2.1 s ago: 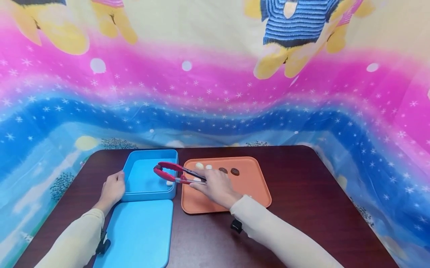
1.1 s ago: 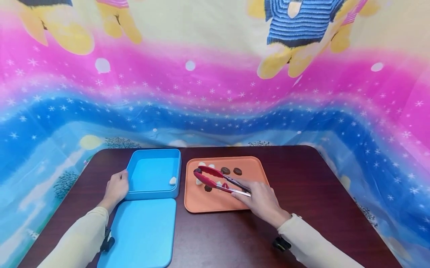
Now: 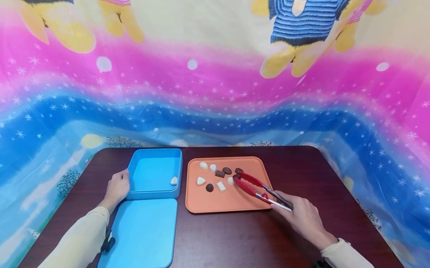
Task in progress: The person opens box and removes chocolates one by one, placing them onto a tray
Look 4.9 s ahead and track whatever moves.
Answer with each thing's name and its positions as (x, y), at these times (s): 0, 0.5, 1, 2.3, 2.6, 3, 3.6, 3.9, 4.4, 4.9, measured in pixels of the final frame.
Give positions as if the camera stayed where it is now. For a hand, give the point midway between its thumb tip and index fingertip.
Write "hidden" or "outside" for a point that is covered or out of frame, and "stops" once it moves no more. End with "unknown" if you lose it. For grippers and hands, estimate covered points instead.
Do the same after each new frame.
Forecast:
red-tipped metal tongs: (264, 192) (271, 194) (272, 196) (246, 184) (238, 183) (218, 174) (187, 163) (180, 162) (171, 168) (161, 171)
round dark chocolate: (237, 177) (245, 181) stops
right hand: (275, 199) (282, 202) (283, 202) (257, 191) (246, 188) (226, 179) (195, 162) (185, 162) (175, 170) (168, 172)

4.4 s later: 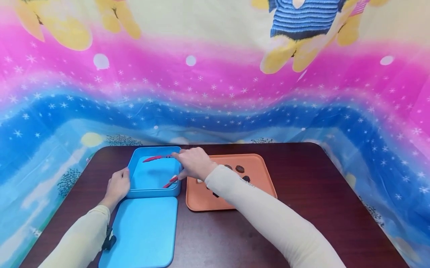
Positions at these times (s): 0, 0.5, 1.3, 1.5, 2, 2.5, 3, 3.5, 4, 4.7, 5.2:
red-tipped metal tongs: (171, 167) (161, 170) (160, 178) (159, 178) (157, 180) (162, 178) (169, 175) (178, 170) (190, 171) (217, 178) (227, 190)
rectangular brown chocolate: hidden (134, 186) (134, 186) (134, 186) (134, 186) (136, 182) (142, 176) (147, 169) (159, 167) (184, 171) (193, 182)
right hand: (174, 168) (167, 171) (165, 178) (164, 180) (166, 182) (173, 179) (180, 175) (188, 174) (201, 174) (229, 182) (238, 195)

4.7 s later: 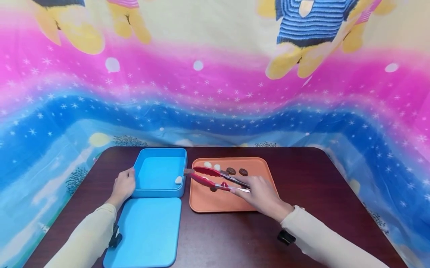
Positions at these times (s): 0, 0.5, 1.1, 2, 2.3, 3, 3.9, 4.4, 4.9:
red-tipped metal tongs: (221, 180) (230, 192) (232, 201) (237, 192) (235, 190) (214, 176) (184, 165) (176, 172) (174, 175)
rectangular brown chocolate: (189, 172) (198, 184) (200, 193) stops
right hand: (233, 184) (242, 197) (242, 205) (248, 196) (245, 195) (219, 180) (194, 168) (183, 166) (181, 164)

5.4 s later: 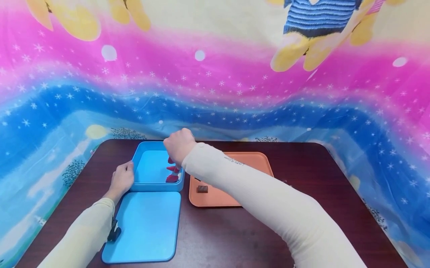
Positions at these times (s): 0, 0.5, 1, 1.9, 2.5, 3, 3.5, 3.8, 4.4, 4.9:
red-tipped metal tongs: (173, 168) (174, 166) (175, 165) (173, 162) (172, 160) (170, 164) (168, 167) (176, 169) (173, 168) (171, 167)

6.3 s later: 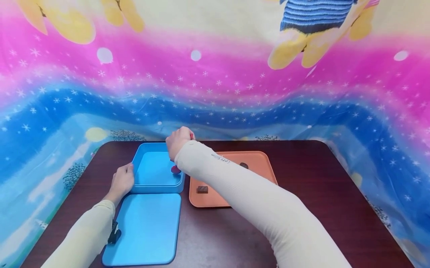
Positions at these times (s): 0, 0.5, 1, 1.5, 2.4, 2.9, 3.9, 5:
red-tipped metal tongs: (175, 168) (175, 168) (177, 160) (177, 158) (193, 165) (210, 168) (240, 174) (278, 195)
white triangular chocolate: hidden hidden (175, 162) (166, 162) (168, 164) (182, 165) (209, 166) (246, 185)
right hand: (182, 151) (179, 154) (185, 153) (188, 160) (203, 167) (220, 171) (253, 179) (291, 202)

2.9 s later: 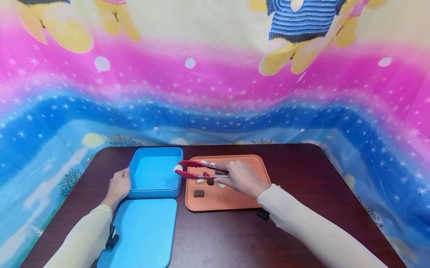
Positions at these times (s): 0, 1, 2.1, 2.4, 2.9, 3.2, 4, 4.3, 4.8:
red-tipped metal tongs: (205, 171) (234, 176) (272, 196) (273, 199) (273, 200) (272, 202) (271, 200) (271, 199) (273, 195)
white triangular chocolate: (178, 168) (204, 169) (240, 187) (242, 189) (241, 191) stops
right hand: (215, 173) (247, 182) (284, 203) (285, 205) (284, 207) (283, 209) (283, 206) (283, 206) (284, 202)

